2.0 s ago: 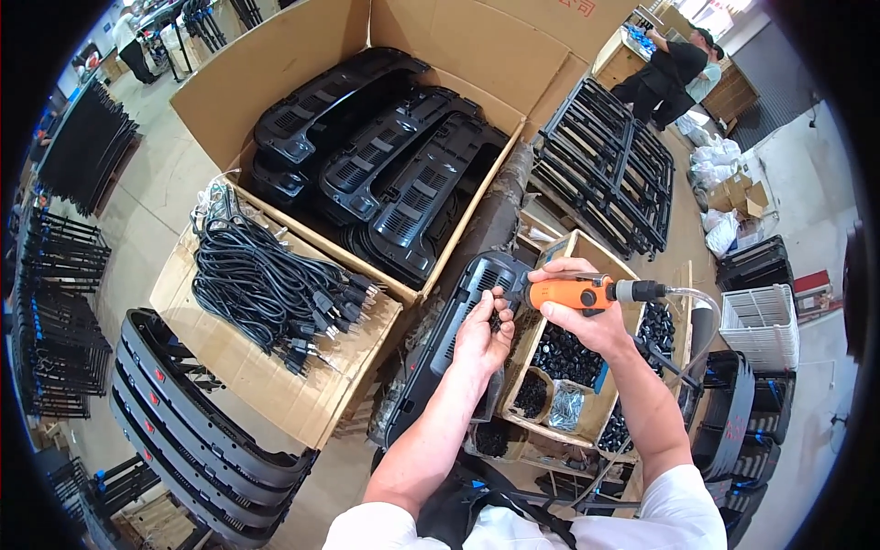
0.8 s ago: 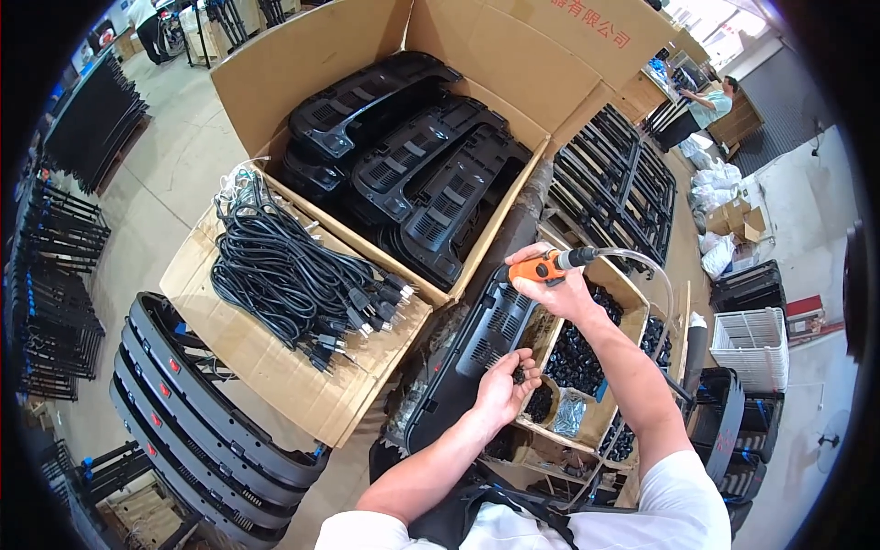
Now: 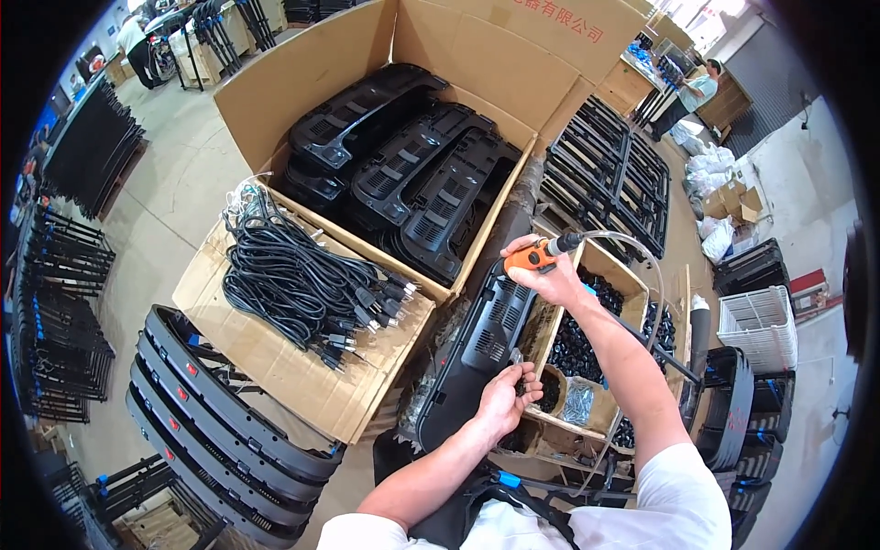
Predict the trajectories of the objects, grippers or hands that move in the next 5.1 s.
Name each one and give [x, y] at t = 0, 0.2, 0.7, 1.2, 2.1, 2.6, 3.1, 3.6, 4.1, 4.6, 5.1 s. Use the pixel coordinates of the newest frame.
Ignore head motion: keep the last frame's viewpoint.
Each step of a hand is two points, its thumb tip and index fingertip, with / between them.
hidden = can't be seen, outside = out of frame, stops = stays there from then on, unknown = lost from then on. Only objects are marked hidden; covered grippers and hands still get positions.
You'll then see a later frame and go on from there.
orange pneumatic screwdriver: [533, 256] [537, 257] [629, 323] [657, 450] [664, 451] [657, 456] [630, 380] [593, 375] stops
handful of small black screws: [521, 386] [515, 392] [498, 417] [500, 433] hidden hidden hidden hidden hidden hidden hidden
small black plastic rollers: hidden hidden hidden hidden hidden hidden [560, 346] [542, 413] [528, 435] [540, 422] [536, 427]
silver metal pins: hidden hidden hidden hidden hidden hidden hidden hidden hidden [572, 412] [543, 420]
left hand: [517, 367]/[530, 367] [512, 372]/[524, 372] [500, 397]/[510, 398] [506, 417]/[512, 420] [538, 433]/[522, 428] [524, 333]/[523, 323] [567, 349]/[559, 342] [540, 403]/[549, 404] [531, 423]/[535, 419] [541, 418]/[545, 413] [532, 424]/[536, 422]
right hand: [513, 274]/[511, 254] [516, 273]/[515, 254] [596, 325]/[605, 297] [641, 447]/[649, 429] [650, 448]/[654, 433] [638, 455]/[644, 440] [612, 375]/[619, 364] [567, 392]/[570, 395] [558, 393]/[556, 392] [575, 416]/[571, 416] [548, 423]/[546, 419]

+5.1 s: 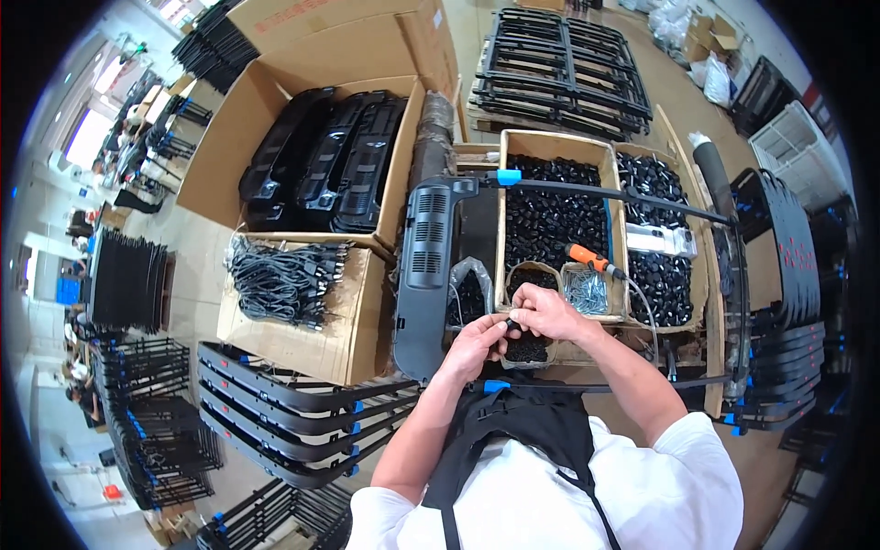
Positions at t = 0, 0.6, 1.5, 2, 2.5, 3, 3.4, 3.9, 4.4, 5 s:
small black plastic rollers: [510, 324] [463, 330] hidden hidden [440, 340] [434, 326] hidden hidden hidden hidden
left hand: [504, 323]/[514, 320] [458, 326]/[468, 326] [425, 363]/[441, 365] [413, 349]/[426, 341] [429, 338]/[445, 337] [431, 324]/[449, 325] [434, 344]/[454, 341] [431, 350]/[449, 347] [460, 352]/[477, 352] [508, 328]/[521, 332]
right hand: [516, 316]/[517, 313] [467, 333]/[460, 319] [408, 327]/[401, 314] [424, 316]/[418, 308] [440, 330]/[437, 329] [436, 332]/[432, 318] [421, 223]/[421, 212] [420, 223]/[420, 209] [544, 288]/[543, 287] [535, 297]/[532, 294]

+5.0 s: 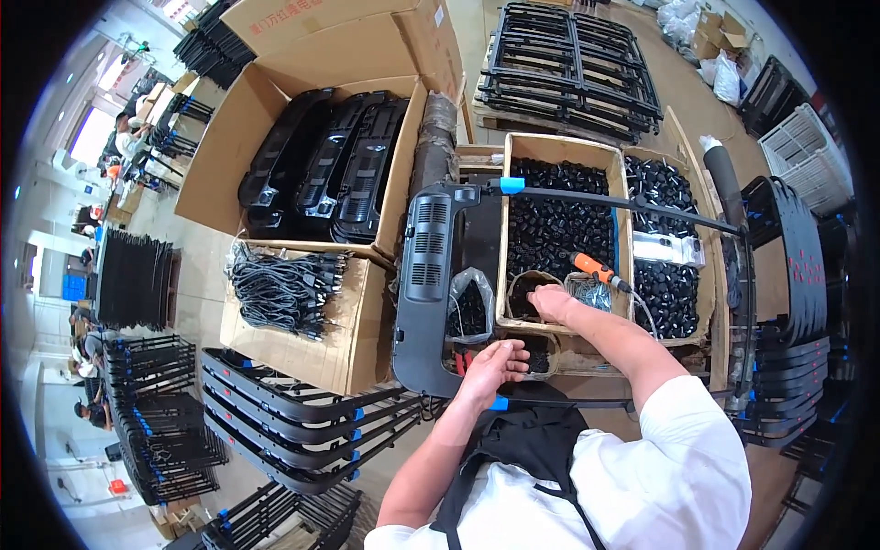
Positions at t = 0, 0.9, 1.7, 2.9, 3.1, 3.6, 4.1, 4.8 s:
orange pneumatic screwdriver: [594, 267] [594, 267] [594, 267] [576, 227] [582, 232] [549, 284] [482, 275] [440, 201]
handful of small black screws: hidden [528, 306] [522, 314] [496, 382] [488, 372] [479, 311] [452, 296] [467, 309]
left hand: [508, 342]/[521, 345] [514, 289]/[529, 285] [510, 299]/[521, 295] [489, 361]/[499, 354] [481, 349]/[493, 344] [466, 285]/[479, 289] [437, 275]/[449, 273] [458, 288]/[472, 284]
right hand: [538, 305]/[536, 302] [539, 297]/[527, 293] [552, 301]/[544, 289] [560, 231]/[573, 222] [566, 236]/[578, 221] [521, 291]/[535, 252] [461, 285]/[472, 250] [422, 214]/[429, 186]

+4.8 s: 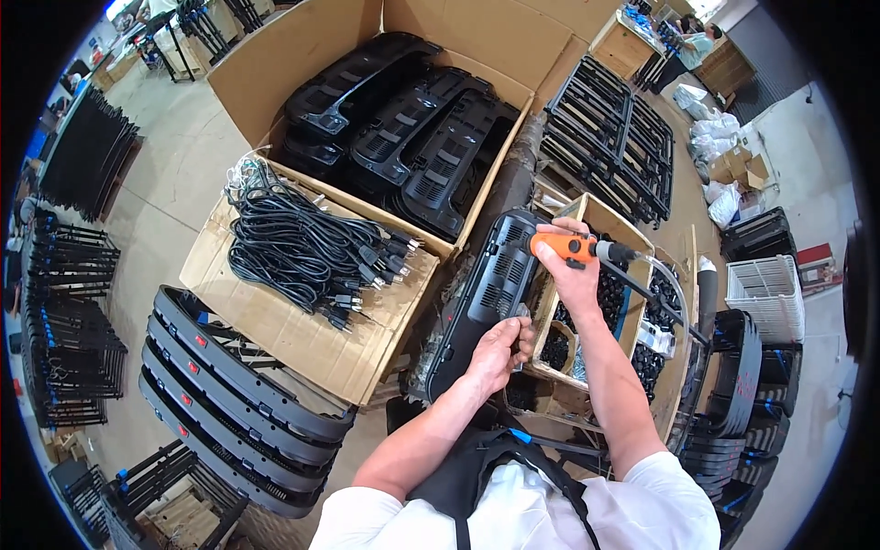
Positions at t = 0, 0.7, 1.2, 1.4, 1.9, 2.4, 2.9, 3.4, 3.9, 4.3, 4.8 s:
orange pneumatic screwdriver: [569, 247] [553, 235] [535, 214] [534, 212] [573, 292] [564, 291] [549, 250] [530, 238] [554, 311] [553, 371] [537, 379]
handful of small black screws: [517, 345] [509, 348] [509, 346] [509, 344] [493, 314] [494, 315] [490, 335] [486, 356] [481, 376] stops
left hand: [516, 322]/[528, 323] [512, 322]/[522, 319] [511, 319]/[521, 316] [508, 316]/[519, 314] [480, 290]/[492, 290] [481, 289]/[498, 289] [506, 335]/[521, 332] [499, 351]/[513, 350] [473, 348]/[487, 352] [468, 346]/[481, 348] [465, 357]/[483, 356]
right hand: [541, 248]/[556, 225] [529, 239]/[541, 215] [513, 227]/[519, 210] [512, 225]/[518, 207] [544, 297]/[553, 265] [536, 295]/[546, 265] [525, 254]/[536, 227] [508, 248]/[515, 232] [526, 315]/[536, 280] [529, 372]/[538, 337] [512, 377]/[523, 343]

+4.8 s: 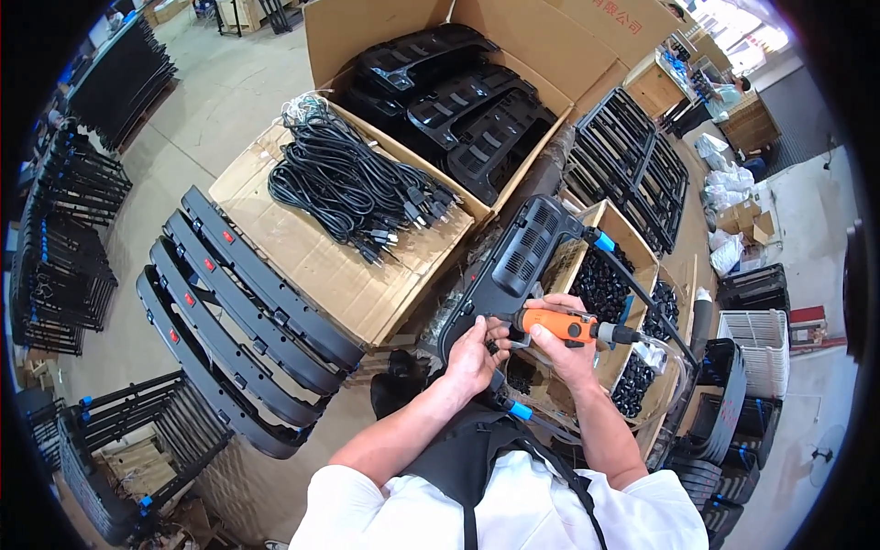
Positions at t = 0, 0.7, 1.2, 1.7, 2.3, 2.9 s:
orange pneumatic screwdriver: [564, 326] [528, 306] [539, 307] [555, 334] [535, 330] [512, 327]
left hand: [482, 319]/[499, 321] [494, 339]/[503, 340] [481, 325]/[495, 331] [466, 317]/[481, 320] [470, 321]/[481, 314] [490, 334]/[504, 330]
right hand: [534, 331]/[548, 300] [502, 310]/[506, 289] [508, 314]/[519, 282] [525, 343]/[537, 308] [506, 337]/[519, 305] [486, 334]/[492, 312]

